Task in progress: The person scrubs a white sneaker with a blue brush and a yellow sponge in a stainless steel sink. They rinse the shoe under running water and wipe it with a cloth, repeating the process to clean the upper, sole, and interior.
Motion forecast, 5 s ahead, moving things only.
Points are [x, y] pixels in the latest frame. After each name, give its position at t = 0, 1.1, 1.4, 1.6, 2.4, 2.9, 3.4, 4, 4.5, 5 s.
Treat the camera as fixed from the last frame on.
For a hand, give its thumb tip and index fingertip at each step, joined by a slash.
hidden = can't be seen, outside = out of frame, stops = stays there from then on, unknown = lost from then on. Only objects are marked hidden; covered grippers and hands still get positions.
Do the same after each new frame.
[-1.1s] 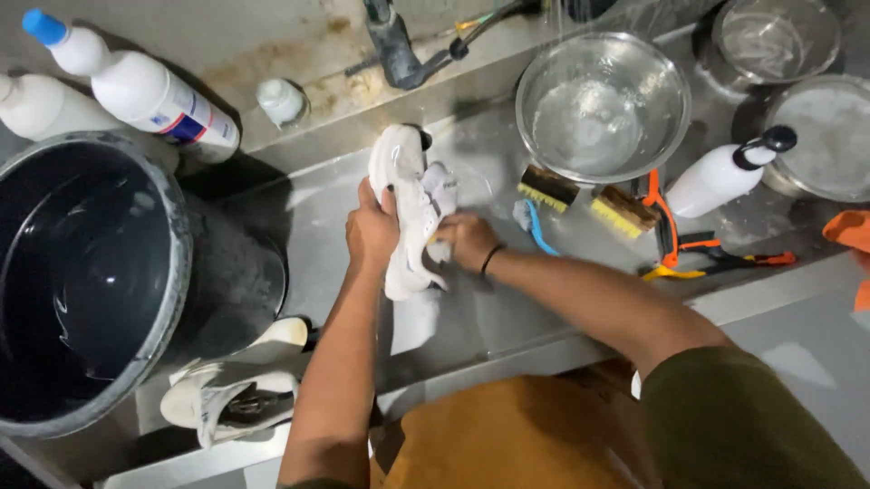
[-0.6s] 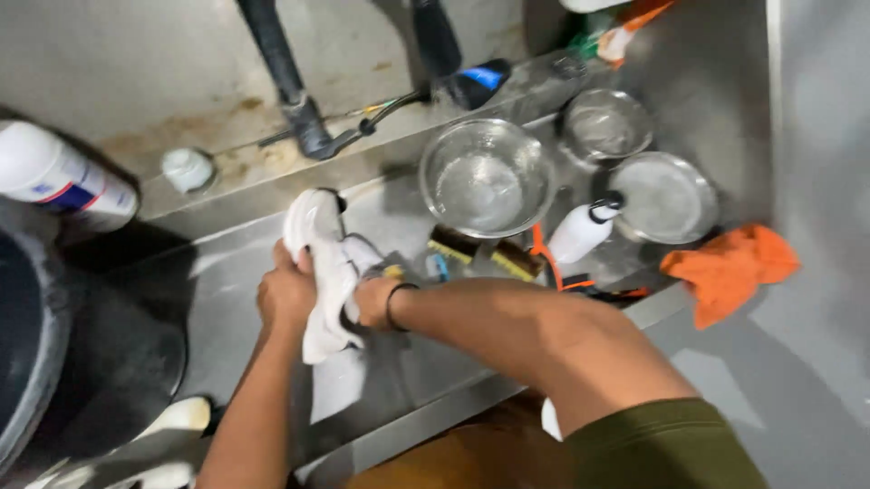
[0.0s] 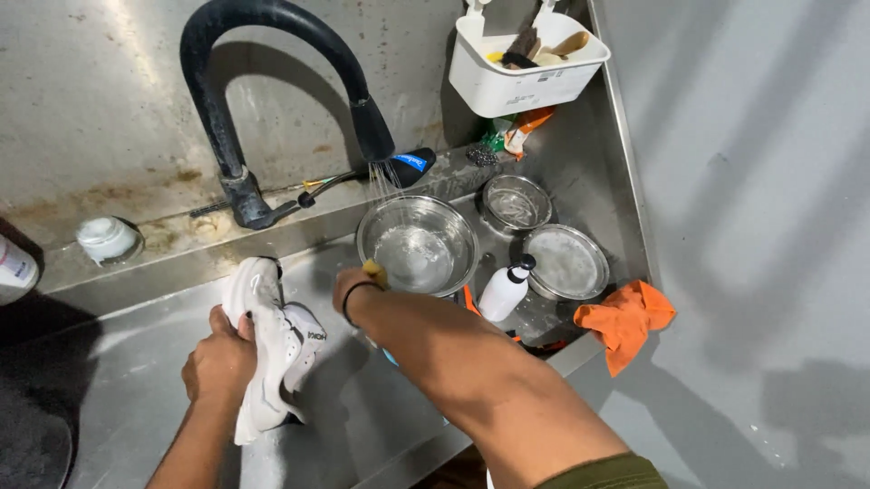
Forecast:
white sneaker: [272, 348] [286, 355] [286, 355] [286, 355] [278, 339] [261, 324] [272, 328] [272, 335] [299, 315] [301, 320]
yellow sponge: [374, 272] [424, 207] [416, 205] [412, 207] [396, 248] hidden hidden [389, 371] stops
left hand: [241, 319]/[218, 316] [471, 456]/[480, 436] [494, 472]/[500, 459] [492, 467]/[496, 469] [314, 371]/[291, 319] [278, 354]/[270, 329] [274, 356]/[271, 329] [291, 352]/[238, 339] [313, 313]/[261, 282] [284, 309]/[277, 287]
right hand: [347, 299]/[349, 301] [402, 236]/[402, 228] [399, 239]/[397, 231] [390, 243]/[387, 235] [397, 247]/[396, 252] [294, 362]/[286, 362] [298, 346]/[297, 348] [412, 235]/[411, 230] [392, 228]/[393, 224] [370, 246]/[367, 239]

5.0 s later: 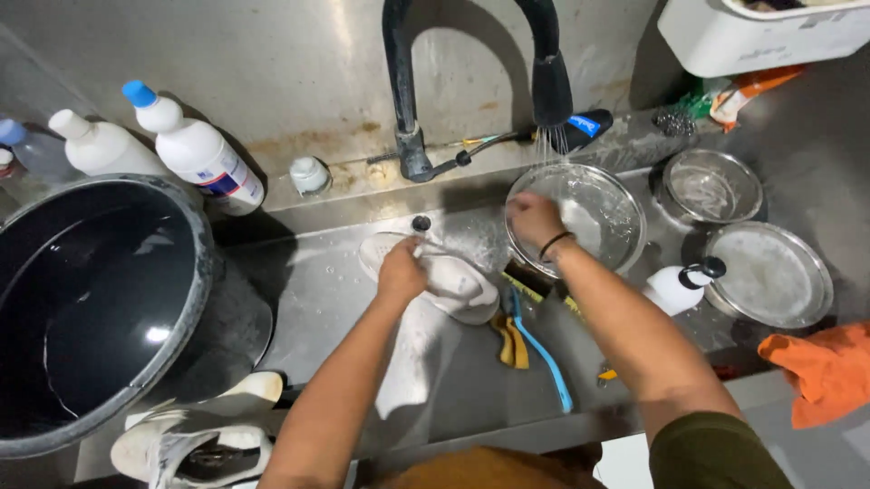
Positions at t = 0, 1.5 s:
white sneaker: [432, 276] [402, 261]
left hand: [419, 261]/[416, 240] [373, 260]/[398, 259]
right hand: [508, 215]/[506, 206] [435, 245]/[426, 250]

